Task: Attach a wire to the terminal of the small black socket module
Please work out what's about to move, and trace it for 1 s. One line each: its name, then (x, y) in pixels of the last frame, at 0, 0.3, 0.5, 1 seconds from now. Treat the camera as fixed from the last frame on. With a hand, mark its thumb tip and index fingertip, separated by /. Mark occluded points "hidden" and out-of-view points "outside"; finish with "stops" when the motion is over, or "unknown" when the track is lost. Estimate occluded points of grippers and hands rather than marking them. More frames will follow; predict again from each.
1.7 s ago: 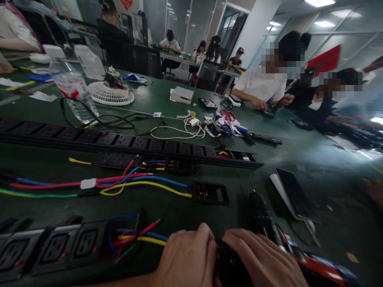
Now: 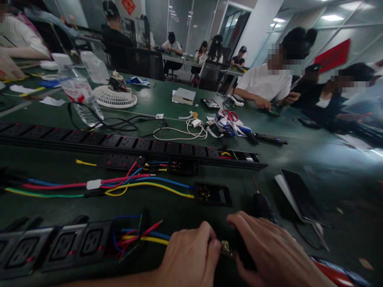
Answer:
small black socket module: (244, 252) (231, 240) (230, 239) (250, 234)
left hand: (213, 241)/(214, 247) (212, 242)/(214, 246) (211, 242)/(213, 244) (210, 233)/(214, 242)
right hand: (253, 248)/(229, 223) (234, 250)/(217, 220) (213, 265)/(221, 223) (223, 242)/(215, 229)

